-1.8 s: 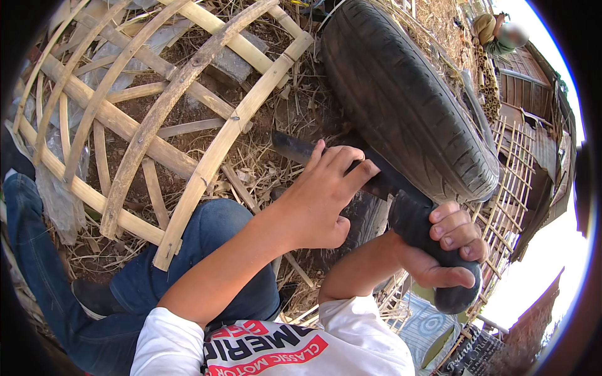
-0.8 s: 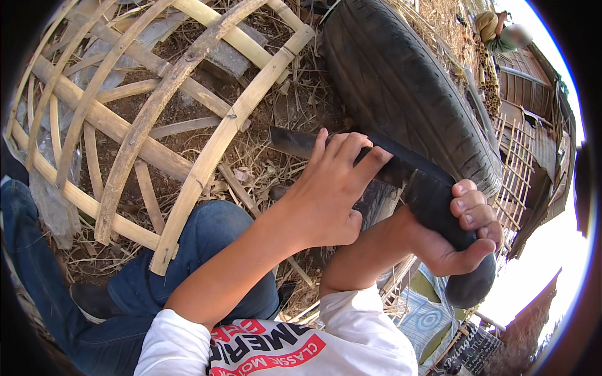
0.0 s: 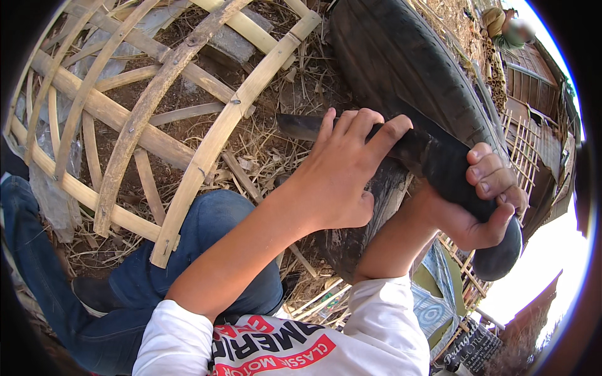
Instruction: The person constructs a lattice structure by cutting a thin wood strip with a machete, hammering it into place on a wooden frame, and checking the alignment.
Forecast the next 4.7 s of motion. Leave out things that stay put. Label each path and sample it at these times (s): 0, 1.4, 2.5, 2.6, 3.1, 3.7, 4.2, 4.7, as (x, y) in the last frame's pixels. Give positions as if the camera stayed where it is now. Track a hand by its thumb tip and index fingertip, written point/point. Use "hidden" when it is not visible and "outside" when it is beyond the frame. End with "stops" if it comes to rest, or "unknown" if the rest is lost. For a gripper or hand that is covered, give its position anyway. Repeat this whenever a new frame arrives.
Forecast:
machete with black handle: (410, 149) (420, 136) (425, 177) (423, 177) (417, 191) (403, 203) (398, 168) (400, 166)
left hand: (363, 180)/(402, 119) (364, 171)/(397, 108) (361, 184)/(400, 130) (355, 184)/(397, 126) (236, 245)/(212, 146) (314, 199)/(356, 145) (338, 185)/(364, 127) (331, 187)/(366, 130)
right hand: (510, 216)/(503, 195) (508, 149)/(501, 142) (499, 227)/(482, 199) (501, 210)/(479, 193) (473, 184)/(462, 192) (450, 202)/(437, 207) (467, 167)/(459, 175) (468, 170)/(459, 170)

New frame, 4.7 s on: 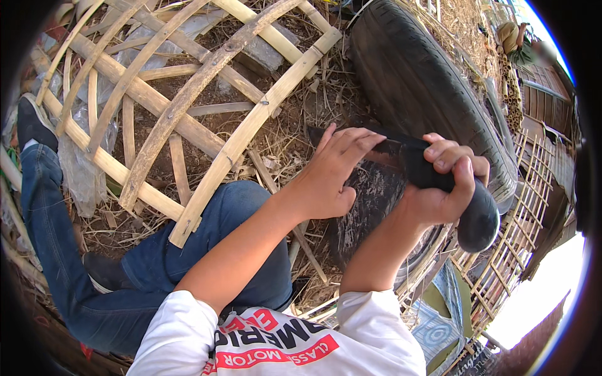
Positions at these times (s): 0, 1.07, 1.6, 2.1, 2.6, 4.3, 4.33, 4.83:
machete with black handle: (400, 156) (387, 169) (411, 166) (404, 190) stops
hammer with pale handle: (296, 246) (296, 246) (296, 246) (296, 246) (296, 208) (297, 208) (297, 206) (307, 280)
thin brown bamboo strip: (296, 231) (296, 231) (296, 231) (296, 231) (296, 231) (264, 240) (265, 240) (316, 238)
left hand: (345, 187)/(377, 134) (351, 192)/(381, 141) (243, 233)/(259, 152) (149, 304)/(111, 272) (161, 329)/(132, 329) (252, 315)/(224, 310) (254, 315)/(226, 310) (294, 305)/(275, 301)
right hand: (464, 164)/(457, 165) (466, 199)/(446, 186) (468, 173)/(451, 176) (392, 253)/(382, 256) (278, 249)/(297, 239) (280, 238)/(300, 227) (280, 237)/(299, 226) (296, 310)/(299, 304)

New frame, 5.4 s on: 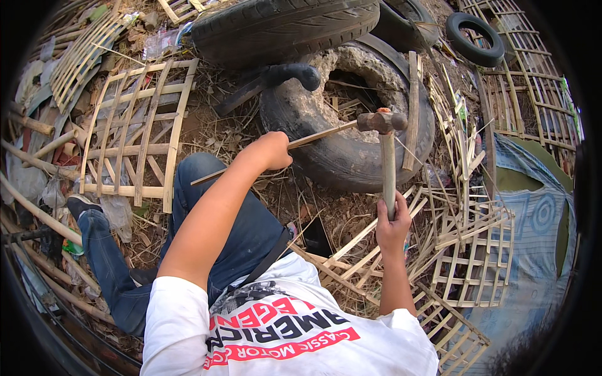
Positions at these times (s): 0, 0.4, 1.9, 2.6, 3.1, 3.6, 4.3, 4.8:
hammer with pale handle: (388, 160) (381, 150) (379, 151) (371, 156) (372, 156) (374, 158) (382, 161) (377, 162)
left hand: (287, 160)/(278, 154) (287, 158)/(284, 153) (283, 153)/(274, 145) (282, 148)/(271, 136) (296, 161)/(262, 144) (302, 154)/(261, 146) (298, 136)/(264, 140) (301, 147)/(263, 142)
right hand: (379, 202)/(388, 195) (380, 191)/(386, 183) (378, 189)/(381, 189) (369, 192)/(372, 192) (369, 192)/(370, 193) (370, 191)/(375, 190) (374, 192)/(372, 194) (367, 195)/(370, 195)

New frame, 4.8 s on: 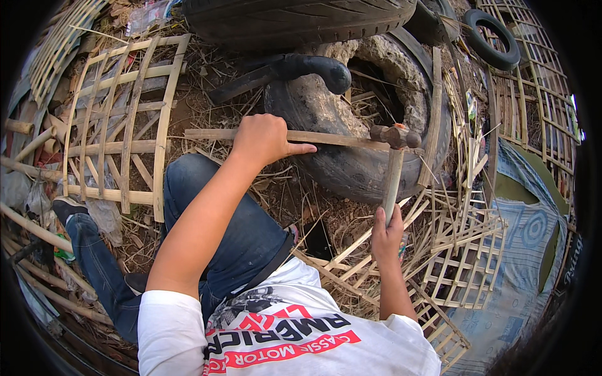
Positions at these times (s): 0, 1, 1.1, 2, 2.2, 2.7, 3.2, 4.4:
hammer with pale handle: (393, 172) (383, 163) (384, 163) (391, 179) (385, 173) (382, 170) (412, 172) (539, 237)
thin brown bamboo strip: (299, 136) (314, 140) (317, 140) (295, 138) (284, 133) (318, 124) (335, 126) (332, 133)
left hand: (314, 153)/(269, 142) (336, 173)/(325, 112) (336, 173)/(324, 111) (339, 169)/(332, 109) (341, 161)/(322, 109) (337, 159)/(311, 106) (335, 165)/(321, 112) (347, 177)/(323, 109)
right hand: (379, 208)/(381, 207) (372, 199)/(373, 200) (375, 199)/(375, 202) (377, 210)/(383, 210) (375, 207)/(379, 208) (379, 206)/(383, 208) (400, 213)/(400, 213) (464, 234)/(462, 230)

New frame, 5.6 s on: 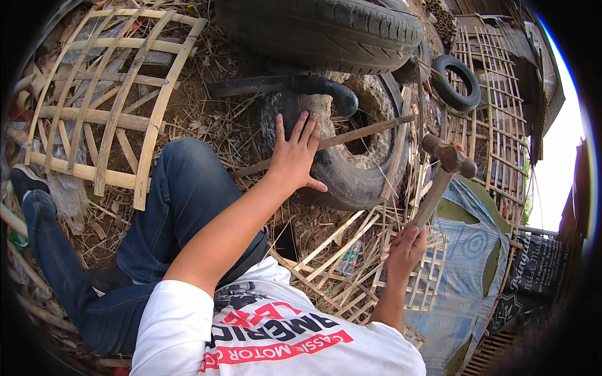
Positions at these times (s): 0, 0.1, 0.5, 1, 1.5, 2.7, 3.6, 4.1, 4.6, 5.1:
hammer with pale handle: (434, 196) (465, 203) (389, 193) (403, 177) (496, 231) (404, 188) (382, 185) (352, 182) (370, 173) (370, 173)
thin brown bamboo strip: (325, 144) (324, 143) (326, 144) hidden hidden (318, 143) (343, 125) (261, 68) (161, 135) (171, 169)
right hand: (414, 225)/(404, 230) (433, 231)/(422, 230) (383, 222)/(378, 230) (390, 202)/(385, 209) (468, 251)/(454, 238) (387, 216)/(380, 220) (369, 203)/(360, 211) (348, 190)/(345, 197) (381, 178)/(397, 149) (305, 147)/(297, 139)

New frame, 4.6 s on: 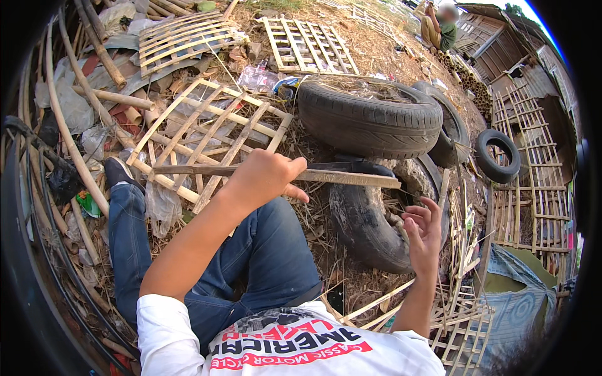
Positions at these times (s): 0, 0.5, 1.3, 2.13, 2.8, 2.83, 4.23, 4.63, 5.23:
thin brown bamboo strip: (277, 173) (274, 197) (258, 171) (259, 150) (273, 160) (274, 164) (314, 186) (297, 191) (287, 194)
left hand: (304, 201)/(284, 172) (265, 215)/(253, 179) (243, 222)/(236, 228) (269, 176)/(250, 163) (233, 225)/(210, 198) (234, 229)/(211, 201) (229, 241)/(229, 220) (246, 249)/(241, 207) (267, 267)/(281, 251)
right hand: (405, 219)/(418, 201) (355, 199)/(351, 196) (259, 181)/(252, 180) (249, 118)/(247, 123) (277, 128)/(271, 131) (280, 133)/(274, 136) (323, 161)/(323, 154) (304, 165)/(298, 159) (298, 164)/(288, 160)

